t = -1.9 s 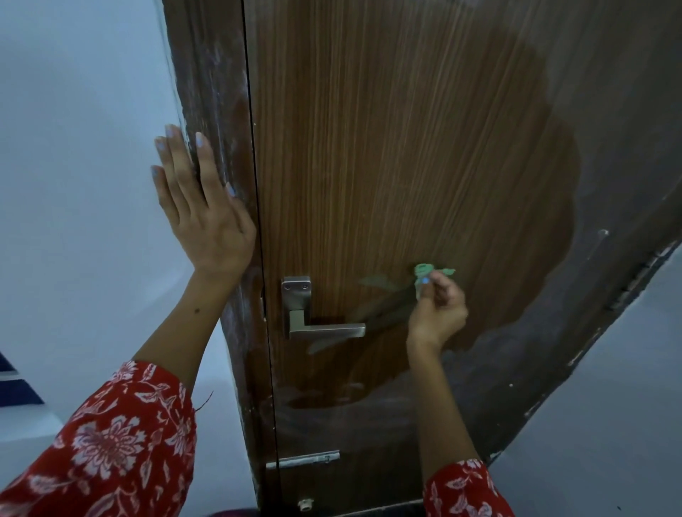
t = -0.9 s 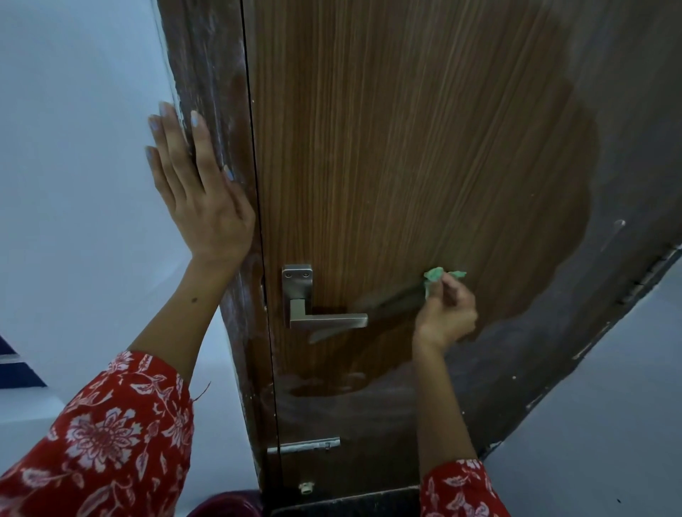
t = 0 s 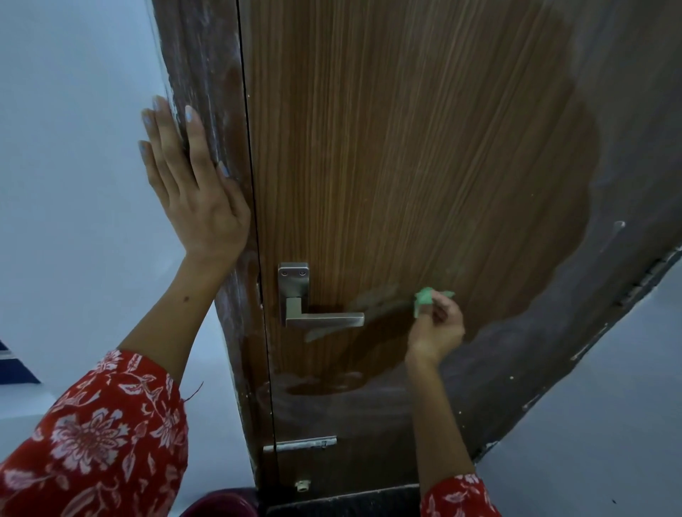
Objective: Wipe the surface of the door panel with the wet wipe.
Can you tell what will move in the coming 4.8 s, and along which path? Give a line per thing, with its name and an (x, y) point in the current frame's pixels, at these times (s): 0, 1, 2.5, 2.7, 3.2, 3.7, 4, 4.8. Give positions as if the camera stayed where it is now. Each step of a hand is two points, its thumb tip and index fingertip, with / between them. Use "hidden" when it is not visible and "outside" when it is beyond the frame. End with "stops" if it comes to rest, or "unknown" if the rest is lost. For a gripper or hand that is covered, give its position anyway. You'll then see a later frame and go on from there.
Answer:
crumpled green wet wipe: (426, 297) (421, 301) (323, 238) (313, 216) (245, 199) (239, 301) (265, 365) (273, 262)
left hand: (204, 158)/(176, 111) (204, 157)/(177, 112) (206, 163)/(184, 116) (201, 164)/(186, 117) (191, 168)/(185, 121) (195, 172)/(185, 125) (203, 169)/(186, 124) (204, 170)/(188, 121)
right hand: (427, 302)/(434, 290) (425, 303)/(431, 292) (333, 247)/(333, 231) (315, 232)/(320, 211) (230, 234)/(232, 211) (236, 329)/(238, 308) (258, 391)/(261, 382) (276, 279)/(279, 267)

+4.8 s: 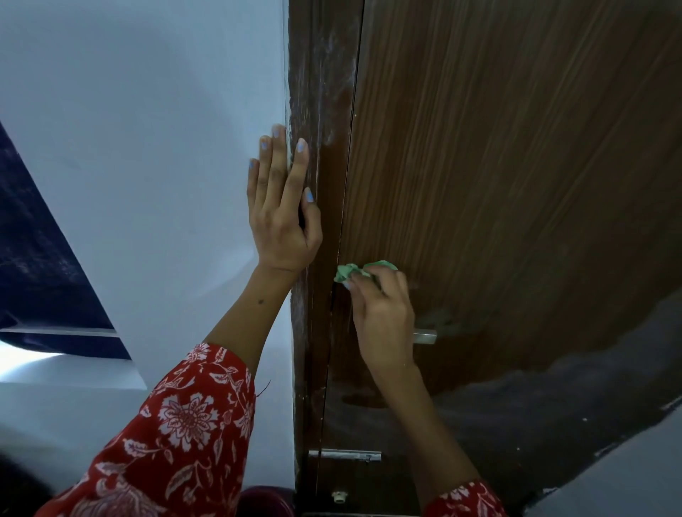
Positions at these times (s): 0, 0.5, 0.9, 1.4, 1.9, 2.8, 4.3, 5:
crumpled green wet wipe: (352, 272) (386, 271) (354, 312) (379, 313) (393, 342) (375, 355) (454, 324) (454, 338)
left hand: (301, 182)/(295, 138) (303, 183)/(297, 138) (302, 188)/(293, 143) (302, 191)/(293, 148) (304, 207)/(298, 168) (308, 229)/(301, 193) (306, 216)/(289, 182) (306, 214)/(288, 182)
right hand: (353, 288)/(356, 277) (390, 288)/(388, 277) (369, 326)/(358, 309) (356, 337)/(357, 330) (388, 349)/(392, 332) (369, 363)/(377, 352) (449, 331)/(467, 324) (453, 344)/(469, 334)

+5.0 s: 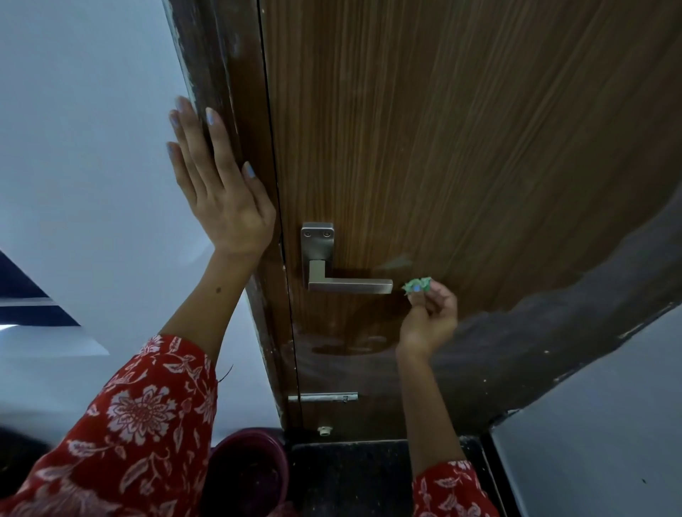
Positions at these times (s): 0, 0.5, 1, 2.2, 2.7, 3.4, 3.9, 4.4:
crumpled green wet wipe: (417, 285) (386, 263) (413, 279) (418, 282) (349, 344) (299, 322) (280, 339) (289, 308)
right hand: (415, 291)/(431, 280) (387, 270)/(398, 251) (415, 281)/(427, 266) (396, 299)/(418, 276) (311, 356)/(337, 336) (239, 350)/(295, 307) (242, 367)/(269, 345) (228, 320)/(288, 282)

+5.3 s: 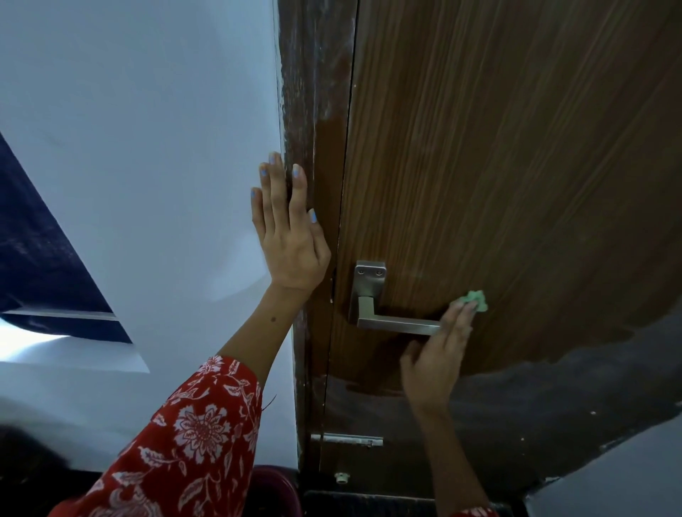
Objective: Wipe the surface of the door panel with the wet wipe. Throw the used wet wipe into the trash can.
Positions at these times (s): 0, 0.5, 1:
crumpled green wet wipe: (474, 301) (386, 382) (261, 512)
left hand: (305, 204)/(288, 164) (306, 213)/(293, 176) outside
right hand: (414, 339)/(462, 302) (386, 394)/(385, 383) (264, 515)/(257, 509)

